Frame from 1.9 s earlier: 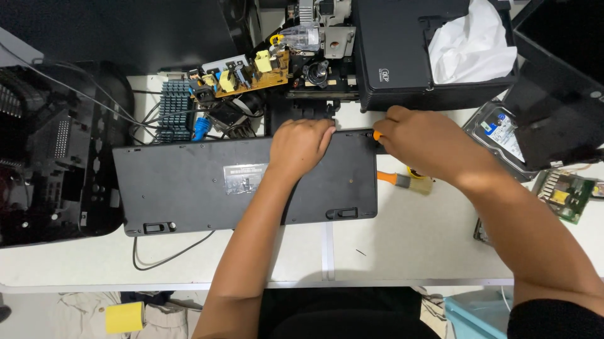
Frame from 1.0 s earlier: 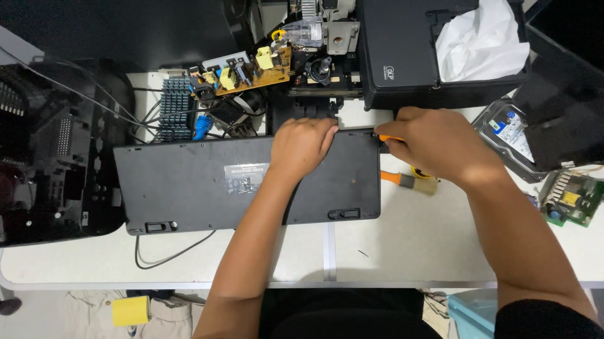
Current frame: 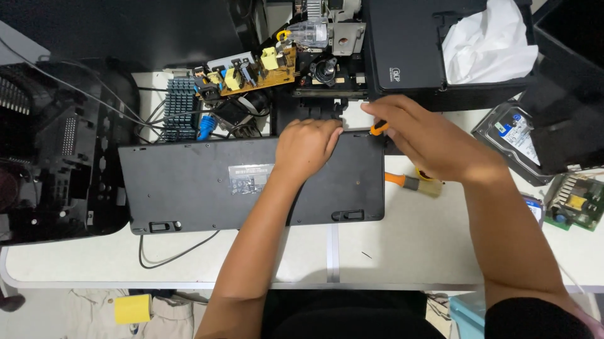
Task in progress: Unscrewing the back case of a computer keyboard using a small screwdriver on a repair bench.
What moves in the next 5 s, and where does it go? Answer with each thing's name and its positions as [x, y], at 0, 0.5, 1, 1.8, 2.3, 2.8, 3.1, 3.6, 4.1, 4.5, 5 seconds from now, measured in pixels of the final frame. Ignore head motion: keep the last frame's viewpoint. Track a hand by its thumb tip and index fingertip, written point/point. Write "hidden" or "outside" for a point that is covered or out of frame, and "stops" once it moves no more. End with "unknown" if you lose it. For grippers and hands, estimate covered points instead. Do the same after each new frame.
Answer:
orange and black screwdriver: [379, 127] [384, 130] [381, 119] [374, 129] [363, 134] [368, 138] [376, 132] [380, 127] [382, 125] [382, 121] [374, 136]
left hand: [339, 131]/[338, 129] [339, 129]/[338, 127] [348, 126]/[358, 100] [380, 135]/[372, 118] [329, 132]/[317, 133] stops
right hand: [394, 130]/[368, 113] [364, 130]/[385, 125] [379, 129]/[377, 103] [366, 146]/[367, 124] [355, 139]/[355, 128] [355, 142]/[356, 133] [383, 136]/[368, 127] [373, 133]/[378, 120] [368, 129]/[370, 123] [383, 111]/[383, 104] [374, 146]/[368, 141]

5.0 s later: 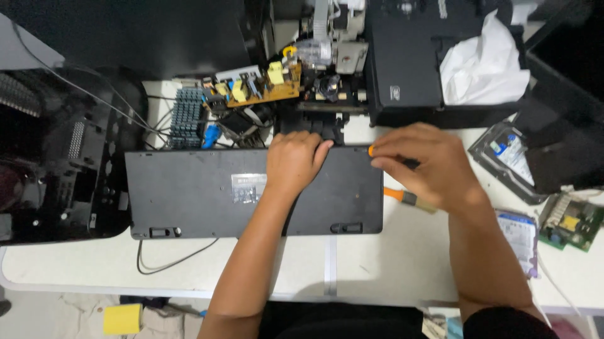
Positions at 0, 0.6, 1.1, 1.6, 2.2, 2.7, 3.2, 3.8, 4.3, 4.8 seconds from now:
orange and black screwdriver: [376, 151] [379, 141] [373, 154] [376, 150] [377, 158] [379, 138] [372, 144] [370, 146] [375, 142] [379, 146]
right hand: [376, 160]/[370, 155] [372, 136]/[375, 121] [374, 164]/[357, 146] [369, 163]/[371, 145] [367, 169]/[362, 157] [382, 142]/[378, 126] [362, 152]/[356, 135] [362, 152]/[355, 145] [377, 147]/[369, 135] [383, 152]/[372, 137]

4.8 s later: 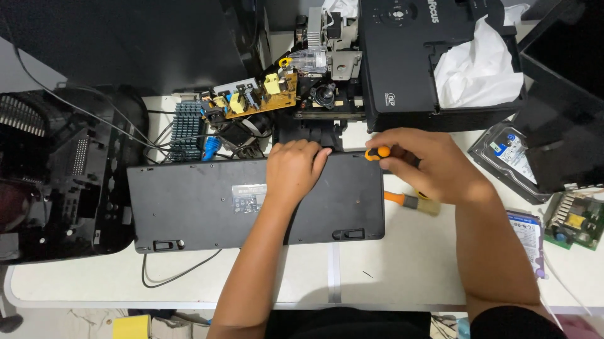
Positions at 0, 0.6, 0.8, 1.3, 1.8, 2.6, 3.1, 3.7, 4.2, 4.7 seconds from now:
orange and black screwdriver: [377, 153] [392, 156] [383, 154] [379, 145] [388, 137] [387, 153] [392, 176] [299, 148] [298, 153] [290, 163]
left hand: [327, 152]/[317, 154] [328, 149]/[314, 158] [328, 149]/[315, 158] [326, 151]/[317, 154] [328, 151]/[317, 153] [322, 146]/[319, 144] [270, 129]/[278, 115] [275, 168]/[269, 154] stops
right hand: [382, 159]/[370, 144] [406, 164]/[389, 158] [405, 159]/[386, 160] [381, 152]/[365, 128] [380, 142]/[385, 121] [384, 161]/[377, 164] [387, 178]/[378, 181] [295, 153]/[300, 127] [294, 153]/[295, 136] [286, 169]/[283, 163]

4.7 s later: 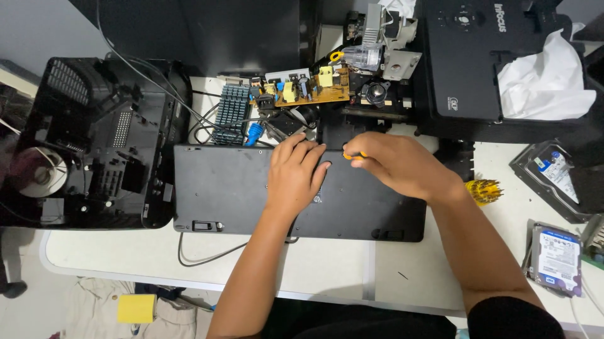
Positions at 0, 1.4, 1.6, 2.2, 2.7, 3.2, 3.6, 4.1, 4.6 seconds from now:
orange and black screwdriver: [355, 155] hidden hidden hidden [348, 148] [349, 144] [350, 145] [350, 148] [349, 156]
left hand: [328, 161]/[324, 147] [326, 161]/[321, 146] [325, 160]/[321, 146] [326, 160]/[320, 145] [329, 157]/[333, 135] [347, 160]/[343, 145] [344, 151]/[344, 140] [360, 160]/[355, 142] [352, 162]/[354, 148]
right hand: [351, 160]/[348, 154] [346, 141]/[359, 143] [352, 136]/[365, 150] [338, 147]/[355, 163] [326, 157]/[332, 146] [345, 149]/[346, 134] [341, 151]/[340, 135] [349, 148]/[347, 136] [356, 145]/[356, 129]

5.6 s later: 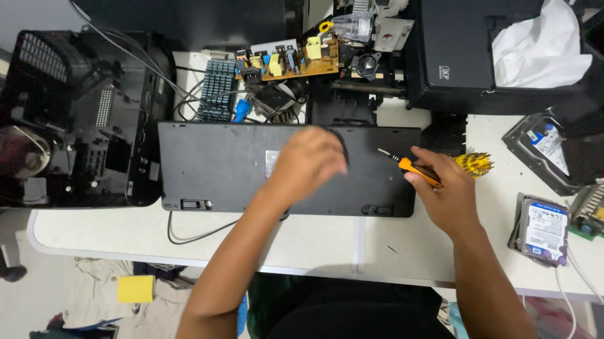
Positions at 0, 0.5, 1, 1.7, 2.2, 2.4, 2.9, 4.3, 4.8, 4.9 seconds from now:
orange and black screwdriver: [412, 168] [376, 175] [378, 161] [414, 175] [406, 149] [396, 135] [345, 142] [335, 131] [341, 135] [336, 148]
left hand: [349, 165]/[341, 164] [338, 230]/[341, 221] [327, 231]/[333, 182] [332, 224]/[327, 171] [333, 205]/[315, 158] stops
right hand: [407, 173]/[415, 151] [367, 178]/[378, 164] [375, 163]/[386, 147] [409, 166]/[415, 153] [401, 139]/[403, 122] [384, 140]/[395, 115] [341, 145]/[347, 126] [325, 132]/[335, 112] [336, 140]/[345, 118] [323, 158]/[327, 138]

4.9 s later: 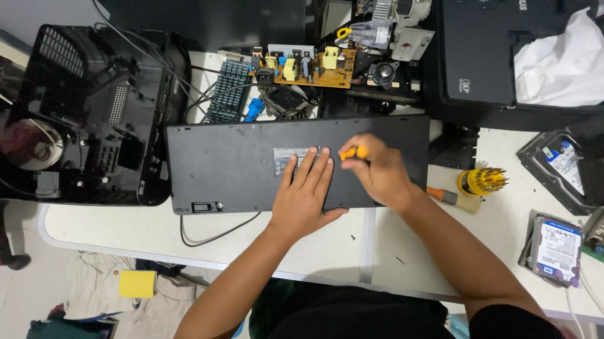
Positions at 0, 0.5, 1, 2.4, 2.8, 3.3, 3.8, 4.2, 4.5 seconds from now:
orange and black screwdriver: [354, 153] [350, 156] [351, 168] hidden [344, 165] [353, 166] [355, 172] [360, 175] [358, 166]
black computer keyboard: [298, 165] [299, 164] [300, 170] [300, 171] [299, 173] [302, 178] stops
left hand: [346, 211]/[332, 161] [337, 193]/[328, 156] [328, 157]/[341, 148] [344, 171]/[350, 165] [349, 173]/[343, 158] [350, 177]/[348, 162] [357, 186]/[349, 167] [348, 177]/[351, 165] [343, 173]/[352, 163]
right hand: [340, 163]/[345, 143] [350, 163]/[347, 149] [351, 174]/[359, 172] [344, 177]/[348, 172] [345, 176]/[356, 163] [347, 175]/[345, 154] [353, 175]/[351, 161] [354, 178]/[351, 163] [360, 167]/[360, 146]

